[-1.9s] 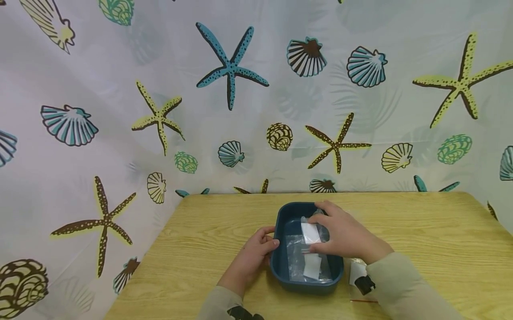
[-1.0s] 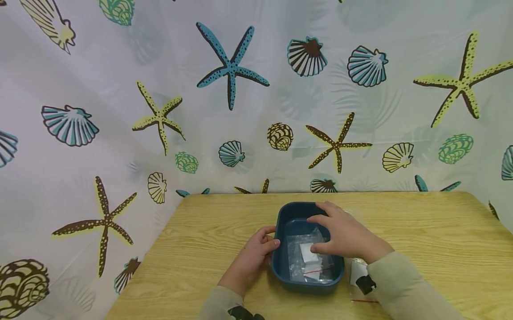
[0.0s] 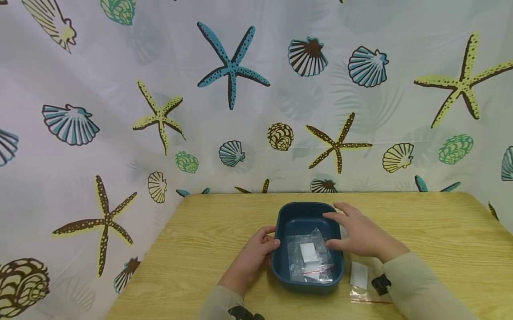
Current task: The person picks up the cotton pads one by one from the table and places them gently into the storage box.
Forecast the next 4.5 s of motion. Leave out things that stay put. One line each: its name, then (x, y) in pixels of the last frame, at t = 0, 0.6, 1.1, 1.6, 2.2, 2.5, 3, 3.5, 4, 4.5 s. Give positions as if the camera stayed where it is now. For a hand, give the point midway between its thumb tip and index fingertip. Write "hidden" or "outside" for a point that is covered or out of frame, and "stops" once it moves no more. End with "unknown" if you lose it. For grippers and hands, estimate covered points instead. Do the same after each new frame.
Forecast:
right hand: (305, 222) (315, 219) (321, 216) unknown

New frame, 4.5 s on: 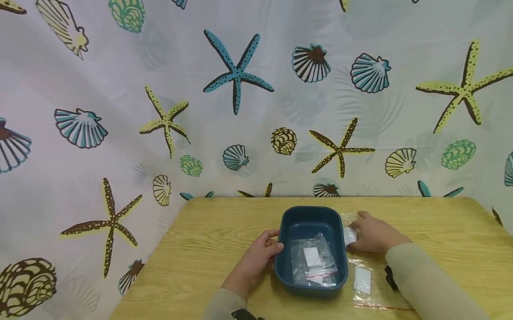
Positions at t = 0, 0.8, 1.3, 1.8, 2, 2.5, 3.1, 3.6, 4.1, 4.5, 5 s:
cotton pad in clear zip bag: (350, 236) (351, 236) (361, 231) (367, 238) (365, 233) (356, 223) (335, 225) (319, 230) (317, 248) stops
right hand: (324, 230) (328, 232) (339, 230) (345, 227) (343, 223) (336, 216) (319, 217) (303, 223) (300, 225) (304, 223) (318, 227)

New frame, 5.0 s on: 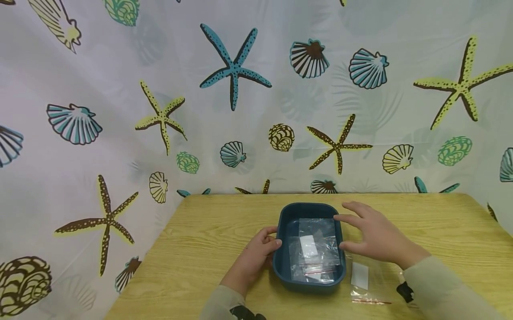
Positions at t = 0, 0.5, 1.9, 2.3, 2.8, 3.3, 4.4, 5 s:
cotton pad in clear zip bag: (366, 279) (366, 279) (365, 272) (365, 266) (365, 267) (363, 254) (359, 234) (345, 229)
right hand: (315, 224) (329, 231) (343, 262) (345, 259) (347, 253) (345, 244) (341, 226) (329, 220)

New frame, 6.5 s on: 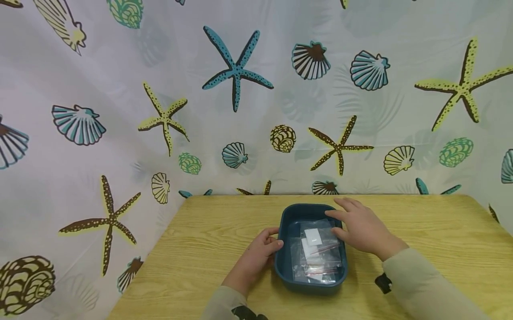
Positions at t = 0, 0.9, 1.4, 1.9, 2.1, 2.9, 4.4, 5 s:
right hand: (309, 216) (322, 221) (333, 227) (347, 232) (352, 233) (373, 246) (391, 267) (392, 265)

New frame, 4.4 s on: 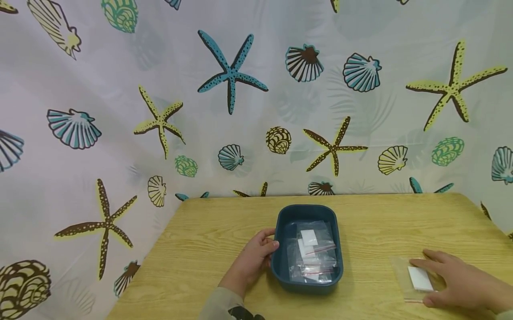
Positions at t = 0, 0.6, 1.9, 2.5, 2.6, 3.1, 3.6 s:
cotton pad in clear zip bag: (417, 279) (417, 279) (403, 257) (379, 245) (375, 244) (354, 236) (330, 233)
right hand: (386, 265) (387, 264) (374, 250) (354, 237) (350, 236) (333, 230) (313, 227)

